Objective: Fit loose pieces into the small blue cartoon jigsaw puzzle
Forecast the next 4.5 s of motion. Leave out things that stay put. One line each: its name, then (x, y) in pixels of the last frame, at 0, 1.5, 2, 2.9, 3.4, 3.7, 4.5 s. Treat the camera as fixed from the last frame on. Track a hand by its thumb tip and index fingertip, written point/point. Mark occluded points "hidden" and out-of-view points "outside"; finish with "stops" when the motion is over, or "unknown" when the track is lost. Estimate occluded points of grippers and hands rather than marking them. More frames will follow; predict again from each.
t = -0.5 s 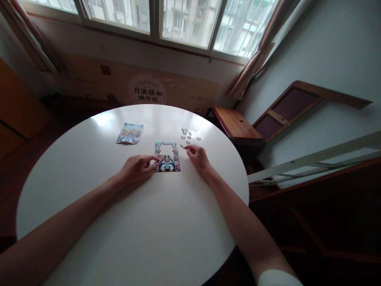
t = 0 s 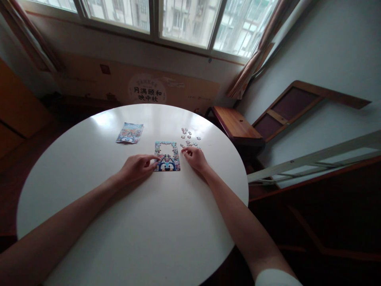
right hand: (184, 153)/(181, 153) (205, 147)/(204, 143) (203, 147)/(202, 145) stops

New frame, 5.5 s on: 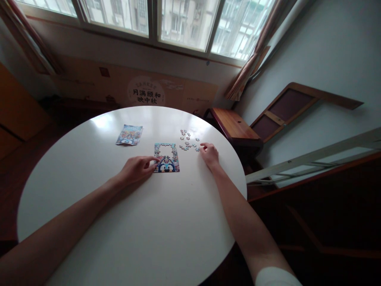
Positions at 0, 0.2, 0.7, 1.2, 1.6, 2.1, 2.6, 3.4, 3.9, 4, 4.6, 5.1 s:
small jigsaw puzzle piece: (186, 143) (186, 143) (186, 143) (179, 140) (173, 152) stops
right hand: (201, 148)/(199, 145) (192, 144)/(193, 142) (186, 143)/(187, 142) (179, 142)/(177, 139) (171, 152)/(173, 152) (171, 155)/(170, 155) (171, 156)/(169, 155) (175, 155)/(171, 156) (178, 156)/(174, 152) stops

